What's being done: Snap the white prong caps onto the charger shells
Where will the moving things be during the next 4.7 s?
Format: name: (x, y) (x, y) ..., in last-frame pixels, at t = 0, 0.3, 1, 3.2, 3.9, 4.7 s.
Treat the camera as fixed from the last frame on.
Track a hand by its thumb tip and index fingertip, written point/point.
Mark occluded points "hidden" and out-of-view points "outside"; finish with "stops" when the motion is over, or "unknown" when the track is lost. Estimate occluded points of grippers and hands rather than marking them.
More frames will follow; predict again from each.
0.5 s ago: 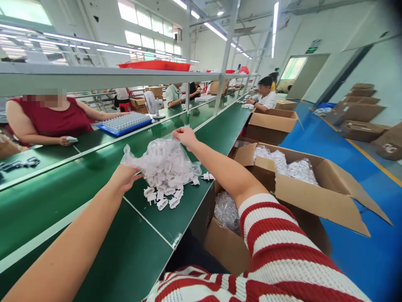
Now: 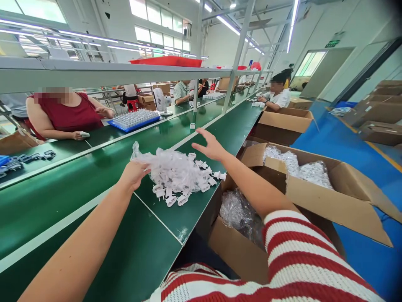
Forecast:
clear plastic bag: (166, 168) (168, 170) hidden (145, 148) (141, 145) (142, 134)
heap of white prong caps: (179, 174) (178, 176) (177, 174) (169, 173) (170, 177) (170, 177)
right hand: (193, 147)/(196, 137) (193, 188)/(212, 168) (190, 175)/(197, 161) (172, 140)/(172, 143) (165, 116)/(167, 113) (174, 92)/(176, 92)

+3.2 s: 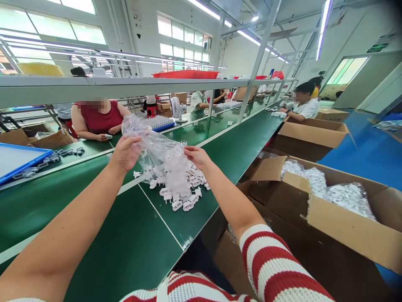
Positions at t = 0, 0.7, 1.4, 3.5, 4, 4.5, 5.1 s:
clear plastic bag: (158, 151) (154, 148) (156, 138) hidden (192, 115) (143, 130) (137, 136)
left hand: (142, 137)/(139, 133) (126, 140)/(118, 139) (122, 119)/(115, 119) (94, 182)/(80, 185) (137, 189)/(132, 188) (157, 146)/(160, 144) (142, 156)/(140, 153)
right hand: (183, 146)/(184, 148) (178, 123)/(181, 121) (188, 103)/(190, 102) unknown

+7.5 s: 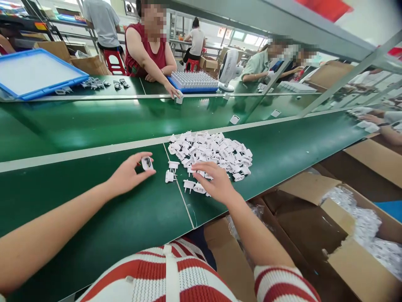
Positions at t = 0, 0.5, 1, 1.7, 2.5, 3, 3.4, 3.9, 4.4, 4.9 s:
white charger shell: (147, 163) (147, 175) (147, 174) (137, 180) (139, 183) (134, 179) (136, 182) (132, 184) (129, 185) (126, 185)
white prong cap: hidden (169, 142) (156, 138) (120, 164) (128, 168) (131, 168) (121, 178) (116, 182) stops
left hand: (155, 170)/(153, 155) (151, 183)/(151, 167) (151, 181)/(150, 168) (143, 185)/(140, 180) (148, 194)/(138, 165) (141, 189)/(138, 166) (144, 186)/(143, 180) (142, 186)/(143, 182) stops
right hand: (195, 173)/(189, 170) (169, 146)/(170, 142) (166, 146)/(173, 134) (137, 171)/(137, 160) (143, 165)/(144, 172) (147, 168)/(148, 170) (141, 176)/(135, 174) (137, 178)/(131, 177) (135, 179)/(134, 179) (136, 179)/(135, 179)

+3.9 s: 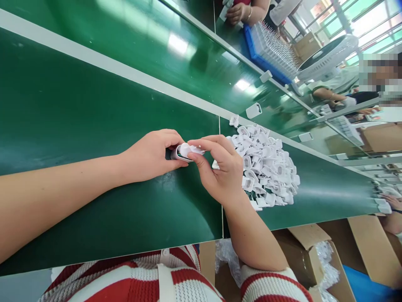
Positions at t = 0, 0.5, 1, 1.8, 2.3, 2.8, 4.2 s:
white charger shell: (181, 154) (176, 153) (176, 153) (184, 155) (193, 136) outside outside
white prong cap: (188, 150) (181, 150) (180, 150) (200, 159) (212, 119) outside hidden
white charger shell: (254, 111) (254, 111) (254, 111) (254, 111) (254, 111) (254, 111) (208, 155)
white prong cap: hidden hidden hidden hidden hidden (230, 145) (219, 148)
left hand: (190, 162)/(187, 155) (188, 162)/(185, 156) (188, 162)/(185, 157) (194, 165)/(186, 155) (192, 138)/(180, 122) outside/(121, 25) (198, 165)/(194, 154)
right hand: (194, 151)/(187, 145) (189, 150)/(185, 148) (188, 150)/(186, 149) (189, 154)/(186, 142) (229, 148)/(224, 138) (227, 144)/(224, 140) (213, 153)/(220, 141)

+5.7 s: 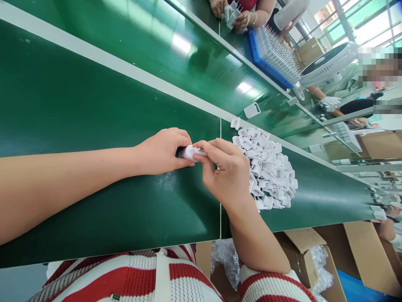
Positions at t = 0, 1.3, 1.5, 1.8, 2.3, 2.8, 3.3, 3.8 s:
white charger shell: (186, 154) (233, 63) (176, 29) (243, 1) (243, 1) (243, 1) (243, 1) hidden
white prong cap: (194, 152) (227, 54) (169, 10) outside outside outside hidden hidden
white charger shell: (252, 110) (252, 110) (252, 110) (252, 110) (243, 102) (212, 158) (194, 154) (189, 155)
white prong cap: hidden hidden (218, 153) (244, 139) (249, 137) (224, 144) (201, 149) (196, 152)
left hand: (196, 163)/(191, 160) (182, 88)/(175, 71) (158, 48)/(135, 31) (213, 81)/(203, 40) (218, 110)/(221, 90) (199, 164)/(195, 150) (197, 163)/(193, 156) (197, 163)/(190, 158)
right hand: (203, 151)/(193, 152) (218, 154)/(223, 141) (217, 153)/(209, 146) (235, 134)/(235, 132) (260, 133)/(246, 132) (220, 151)/(232, 138) (206, 151)/(202, 145) (204, 154)/(193, 149)

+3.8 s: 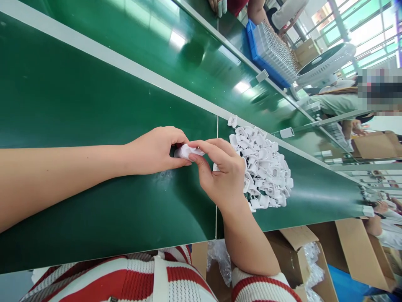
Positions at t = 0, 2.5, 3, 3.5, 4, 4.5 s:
white prong cap: hidden hidden hidden hidden (242, 141) (252, 133)
left hand: (192, 162)/(185, 156) (263, 122)/(251, 106) (263, 138)/(253, 134) (229, 129)/(219, 121) (226, 127)/(218, 118) (212, 113)/(209, 105)

